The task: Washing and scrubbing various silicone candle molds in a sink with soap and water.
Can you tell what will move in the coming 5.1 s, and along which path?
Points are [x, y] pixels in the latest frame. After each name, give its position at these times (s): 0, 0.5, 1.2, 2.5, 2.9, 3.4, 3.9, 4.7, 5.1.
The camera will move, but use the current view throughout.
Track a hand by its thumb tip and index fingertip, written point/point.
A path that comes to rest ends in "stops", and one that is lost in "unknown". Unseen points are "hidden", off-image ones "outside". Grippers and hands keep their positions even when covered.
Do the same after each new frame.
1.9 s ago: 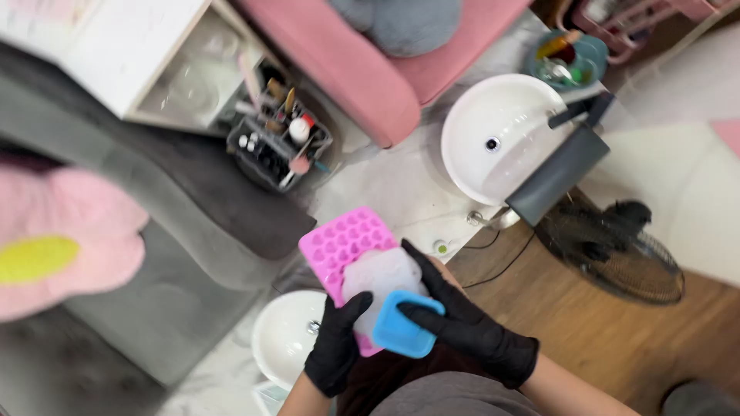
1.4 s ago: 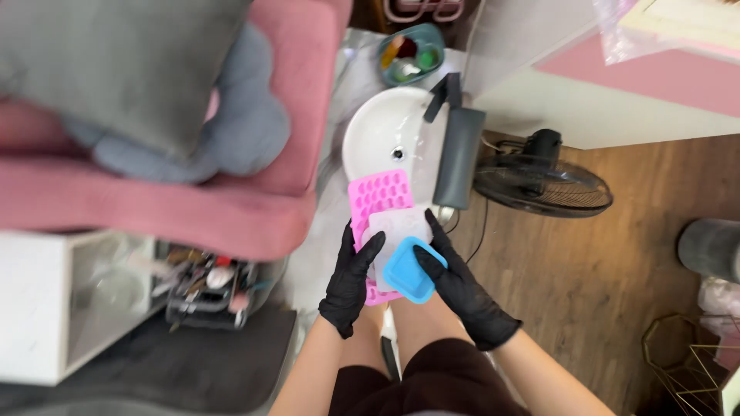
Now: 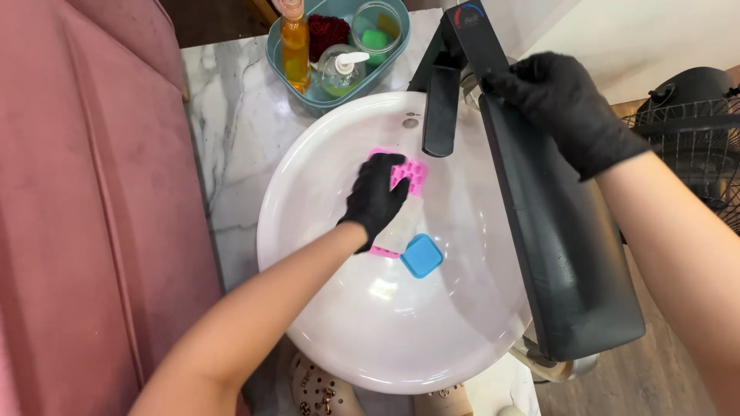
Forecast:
pink silicone mold: [401, 191] [428, 194] stops
green scouring pad: hidden outside hidden [461, 157] [484, 179] [460, 167] [435, 155] [471, 54] [467, 54]
black faucet lever: [479, 44] [634, 34] stops
clear soap pump bottle: [341, 69] [341, 69] [341, 69] [341, 69] [341, 69] [341, 69] [341, 69] outside outside
left hand: [405, 180]/[397, 154] [434, 174]/[433, 182] [465, 55]/[461, 50] [488, 119]/[475, 108] [493, 163]/[490, 165] [459, 191]/[461, 183] [449, 103]/[444, 100] [454, 50]/[447, 43] [456, 48]/[451, 47]
right hand: [501, 76]/[502, 78] [435, 180]/[422, 187] [491, 204]/[477, 196] [500, 189]/[494, 179] [516, 187]/[505, 179] [466, 174]/[450, 168] [436, 149]/[432, 152] [496, 54]/[486, 52] [496, 54]/[481, 47]

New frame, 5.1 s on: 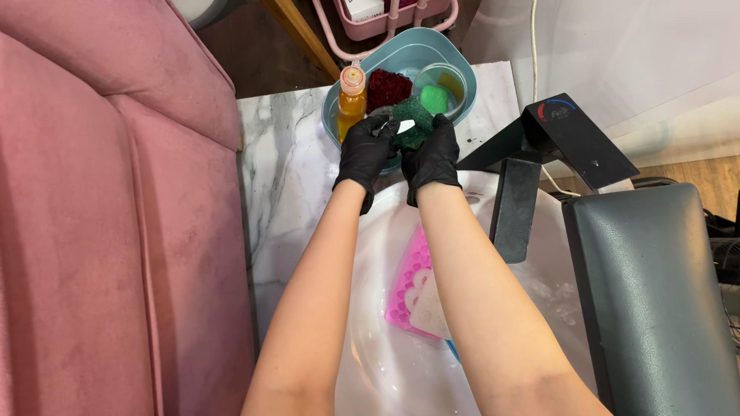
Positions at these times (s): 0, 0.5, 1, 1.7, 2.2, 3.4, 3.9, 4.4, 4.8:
green scouring pad: [412, 120] [409, 120] [409, 122] [407, 120] [406, 119] [401, 118] [397, 120] [401, 118] [394, 118]
clear soap pump bottle: [390, 129] [391, 128] [394, 130] [392, 129] [392, 129] [386, 130] [383, 130] [382, 131] [374, 137]
left hand: [398, 122]/[394, 117] [397, 120]/[391, 116] [402, 124]/[391, 117] [399, 122]/[396, 113] [396, 119]/[391, 111] [393, 121]/[389, 107] [388, 119]/[384, 110] [387, 111]/[378, 111] [370, 111]/[364, 113]
right hand: [441, 113]/[424, 107] [438, 111]/[422, 106] [436, 112]/[422, 105] [434, 113]/[420, 105] [432, 110]/[418, 101] [426, 111]/[413, 104] [420, 112]/[405, 104] [421, 108]/[408, 103] [413, 103]/[400, 99]

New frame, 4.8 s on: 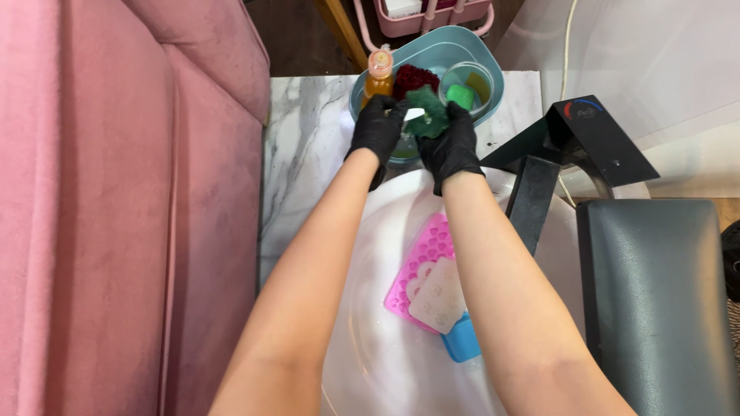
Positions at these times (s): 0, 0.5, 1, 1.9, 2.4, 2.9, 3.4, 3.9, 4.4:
green scouring pad: [427, 113] [426, 112] [420, 113] [418, 115] [418, 114] [419, 119] [427, 126] [422, 126] [403, 124]
clear soap pump bottle: [406, 127] [403, 131] [407, 129] [402, 129] [404, 125] [404, 128] [393, 142] stops
left hand: [404, 102]/[397, 103] [407, 109]/[405, 118] [406, 105]/[402, 106] [404, 103]/[400, 106] [405, 101]/[382, 89] [412, 108]/[399, 101] [388, 129]/[386, 115] [374, 116]/[379, 122] [382, 125]/[376, 121]
right hand: [448, 100]/[435, 95] [452, 103]/[436, 99] [445, 100]/[435, 98] [443, 104]/[430, 102] [441, 107]/[429, 104] [445, 111]/[432, 108] [454, 118]/[439, 100] [449, 116]/[432, 99] [425, 110]/[411, 110]

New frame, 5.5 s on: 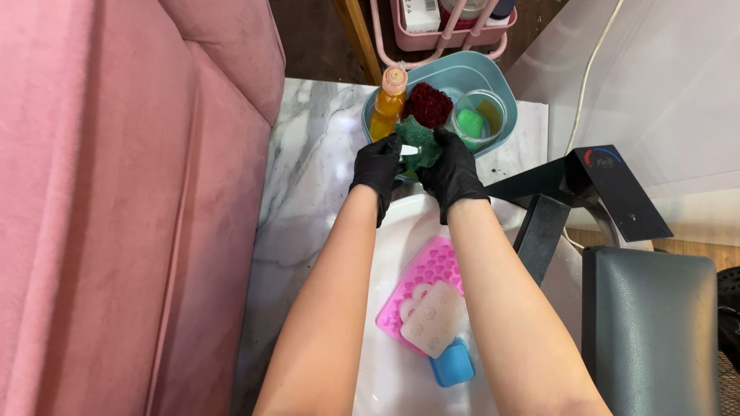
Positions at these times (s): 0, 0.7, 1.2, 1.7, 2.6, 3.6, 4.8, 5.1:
white rectangular silicone mold: [434, 319] [434, 319] [434, 319] [434, 319] [434, 319] [434, 319] [427, 292] [431, 285]
green scouring pad: [417, 144] [422, 141] [419, 140] [422, 136] [422, 128] [421, 285] [459, 299] [477, 292]
clear soap pump bottle: [406, 157] [413, 158] [411, 154] [417, 151] [415, 141] [417, 170] stops
left hand: [401, 135]/[404, 139] [409, 134]/[403, 131] [409, 131]/[403, 129] [413, 132]/[401, 125] [405, 122]/[400, 123] [511, 167]/[532, 142] [429, 299]/[423, 281] [422, 255]/[437, 256]
right hand: [441, 128]/[429, 124] [444, 128]/[431, 125] [427, 139]/[425, 130] [443, 123]/[432, 123] [448, 115]/[435, 112] [440, 266]/[424, 258] [484, 290]/[464, 286] [494, 287]/[476, 281]

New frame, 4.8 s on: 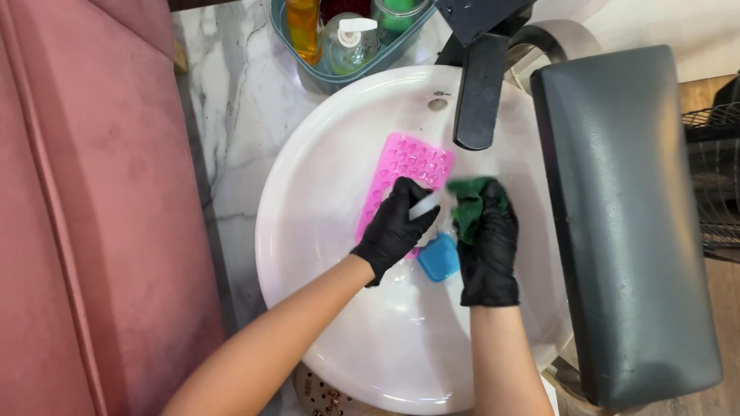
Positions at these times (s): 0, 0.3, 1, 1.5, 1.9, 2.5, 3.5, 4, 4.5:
white rectangular silicone mold: [425, 205] [426, 196] [416, 176] [410, 163] [421, 187] [416, 172] [414, 187] [415, 174] [413, 157]
green scouring pad: [468, 203] [485, 188] [417, 176] [404, 202] [426, 186] [418, 202] [417, 184] [439, 177] [416, 186]
left hand: [437, 215]/[424, 198] [412, 169]/[431, 165] [389, 172]/[423, 163] [378, 150]/[413, 144] [400, 156]/[434, 157] [390, 150]/[423, 152] [402, 154]/[422, 177] [410, 159]/[421, 178] [385, 135]/[422, 139]
right hand: [493, 184]/[470, 187] [503, 174]/[481, 176] [423, 196]/[417, 171] [411, 213]/[415, 178] [433, 199]/[432, 178] [413, 205]/[415, 197] [416, 186]/[416, 176] [434, 178]/[439, 171] [416, 205]/[409, 182]

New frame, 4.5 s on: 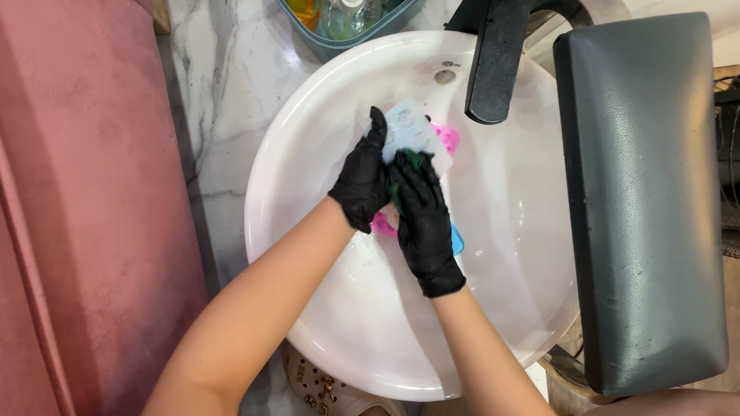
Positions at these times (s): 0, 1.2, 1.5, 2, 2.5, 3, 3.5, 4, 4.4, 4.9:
white rectangular silicone mold: [406, 135] [410, 150] [420, 147] [426, 179] [401, 125] [383, 156] [399, 165] [397, 152] [413, 163] [423, 167]
green scouring pad: [408, 169] [426, 181] [420, 180] [456, 155] [394, 157] [392, 137] [432, 124] [412, 158] [447, 148] [466, 151]
left hand: [379, 111]/[420, 119] [404, 126]/[417, 125] [410, 126]/[423, 131] [415, 134]/[413, 145] [375, 112]/[411, 97] [367, 119]/[406, 106] [386, 134]/[425, 134] [392, 133]/[426, 127] [397, 132]/[426, 125] [427, 152]/[428, 144]
right hand: [407, 189]/[401, 164] [433, 170]/[420, 170] [415, 179]/[417, 169] [456, 165]/[455, 137] [396, 162]/[410, 126] [386, 152]/[412, 112] [423, 137]/[442, 109] [408, 156]/[416, 125] [441, 147]/[450, 124] [452, 158]/[466, 144]

